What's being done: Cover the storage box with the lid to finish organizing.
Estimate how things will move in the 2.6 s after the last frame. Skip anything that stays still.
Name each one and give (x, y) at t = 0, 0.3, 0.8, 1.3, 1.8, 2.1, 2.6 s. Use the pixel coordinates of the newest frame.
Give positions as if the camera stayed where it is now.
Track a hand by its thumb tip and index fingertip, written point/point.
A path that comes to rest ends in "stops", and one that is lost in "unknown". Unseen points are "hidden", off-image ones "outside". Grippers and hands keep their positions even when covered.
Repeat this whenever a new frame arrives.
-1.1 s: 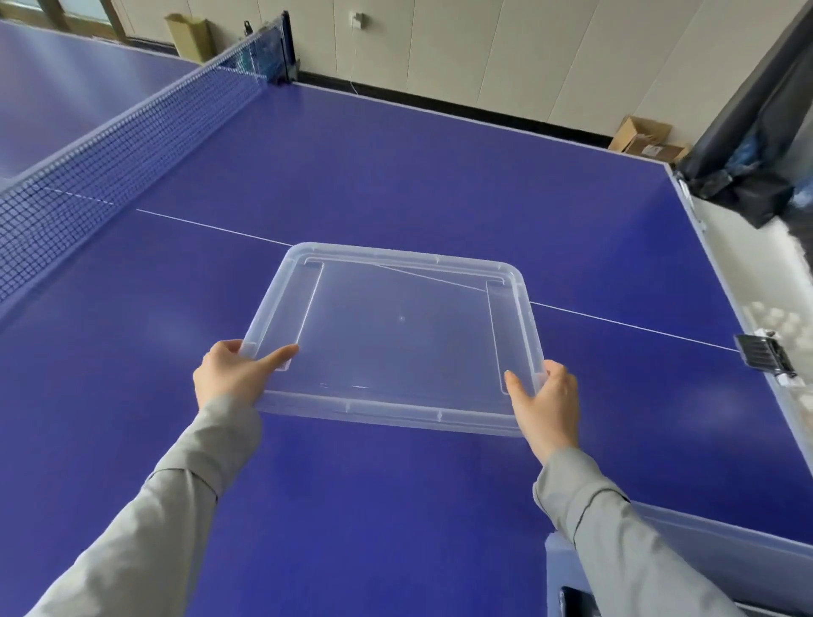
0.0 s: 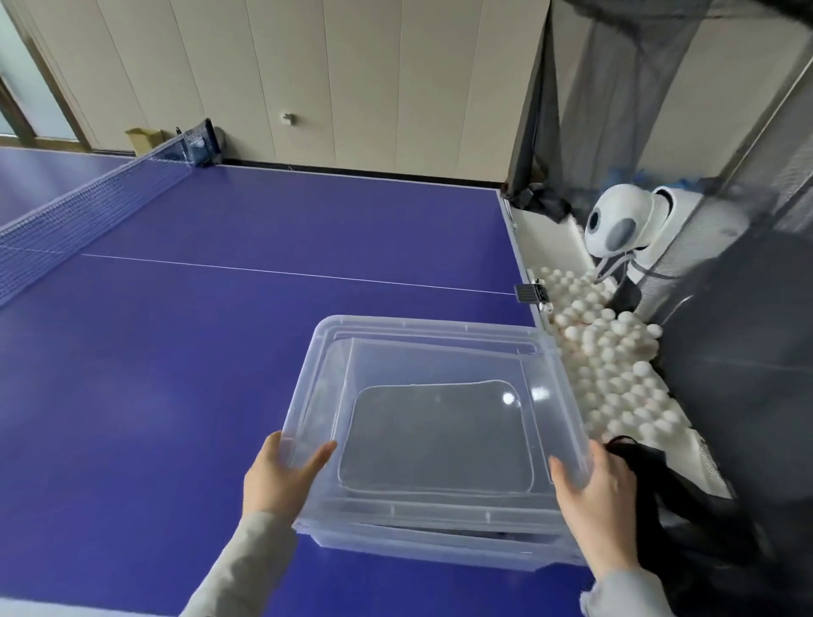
left hand: (332, 440)/(299, 437) (333, 464)/(295, 454) (340, 461)/(304, 454) (340, 462)/(272, 434) (341, 467)/(294, 440) (341, 467)/(302, 426) (342, 466)/(301, 420)
right hand: (555, 466)/(584, 451) (554, 494)/(587, 477) (556, 495)/(591, 477) (554, 485)/(593, 470) (543, 462)/(587, 457) (545, 466)/(584, 451) (545, 466)/(588, 447)

